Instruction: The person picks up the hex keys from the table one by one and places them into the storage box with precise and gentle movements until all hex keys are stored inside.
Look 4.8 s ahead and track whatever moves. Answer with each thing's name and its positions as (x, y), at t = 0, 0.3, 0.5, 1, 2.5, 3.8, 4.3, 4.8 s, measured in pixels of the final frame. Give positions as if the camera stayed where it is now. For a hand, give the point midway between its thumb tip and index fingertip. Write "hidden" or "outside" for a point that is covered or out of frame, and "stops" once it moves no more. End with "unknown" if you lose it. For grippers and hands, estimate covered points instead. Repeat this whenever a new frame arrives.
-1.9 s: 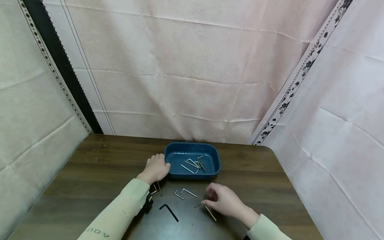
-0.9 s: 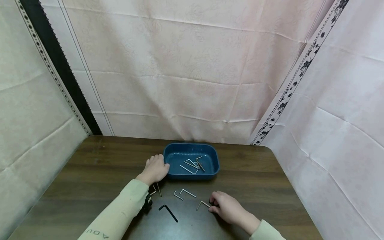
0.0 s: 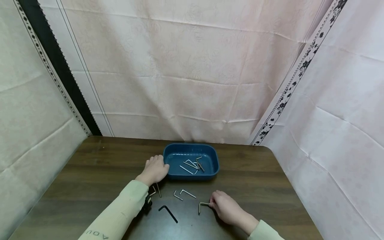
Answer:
large gold hex key: (206, 204) (208, 190) (210, 182) (210, 174) (191, 167) (190, 170) stops
right hand: (209, 204) (211, 192) (214, 185) (214, 177) (196, 166) (193, 183) (190, 196) (190, 197)

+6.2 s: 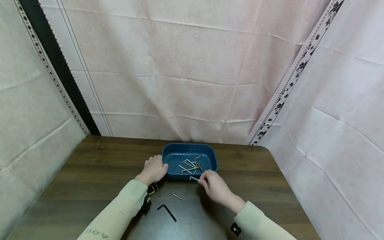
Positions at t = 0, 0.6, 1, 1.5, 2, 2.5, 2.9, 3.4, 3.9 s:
silver hex key: (194, 179) (189, 159) (188, 161) (188, 163) hidden hidden hidden hidden hidden
right hand: (198, 182) (193, 162) (190, 164) (190, 166) (189, 162) (189, 163) (185, 177) (180, 192) (177, 197)

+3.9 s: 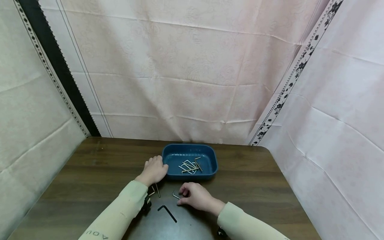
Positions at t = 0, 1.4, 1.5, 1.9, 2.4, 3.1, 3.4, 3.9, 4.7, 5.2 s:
small silver hex key: (176, 196) (178, 200) (179, 198) (187, 185) (195, 166) (193, 160) (189, 160) (189, 162) hidden hidden
right hand: (177, 197) (181, 199) (182, 198) (190, 186) (198, 168) (194, 162) (192, 162) (191, 165) (192, 159) (207, 154)

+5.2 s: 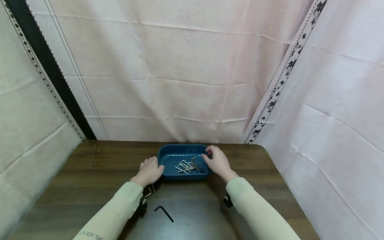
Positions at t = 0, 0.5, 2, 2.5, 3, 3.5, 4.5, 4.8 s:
black hex key: (165, 212) (165, 212) (165, 211) (166, 212) (165, 209) (163, 187) (175, 156) (179, 155)
left hand: (159, 165) (153, 169) (162, 207) (162, 209) (159, 205) (157, 186) (169, 156) (174, 156)
right hand: (202, 154) (207, 157) (209, 159) stops

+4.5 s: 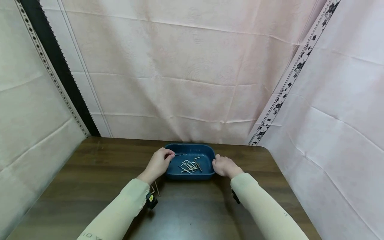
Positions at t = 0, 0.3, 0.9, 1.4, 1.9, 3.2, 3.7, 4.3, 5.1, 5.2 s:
black hex key: (179, 155) (183, 155) (184, 163) (180, 168) stops
long gold hex key: (147, 196) (147, 196) (147, 196) (147, 196) (147, 196) (149, 195) (150, 195) (151, 194) (149, 179) (150, 177)
left hand: (173, 155) (177, 155) (179, 161) (181, 161) (168, 169) (147, 198) (146, 198) (146, 195) (145, 180) (145, 179)

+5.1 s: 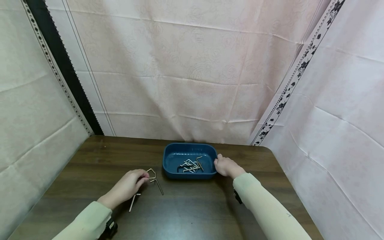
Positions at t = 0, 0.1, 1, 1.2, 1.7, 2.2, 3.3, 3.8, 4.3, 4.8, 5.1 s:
long gold hex key: (151, 178) (152, 176) (157, 168) (161, 165) (172, 159) (181, 155) (185, 163) (178, 166) stops
left hand: (147, 179) (147, 178) (153, 168) (157, 166) (167, 161) (178, 156) (181, 162) (180, 159) (163, 167) (156, 177) (157, 181)

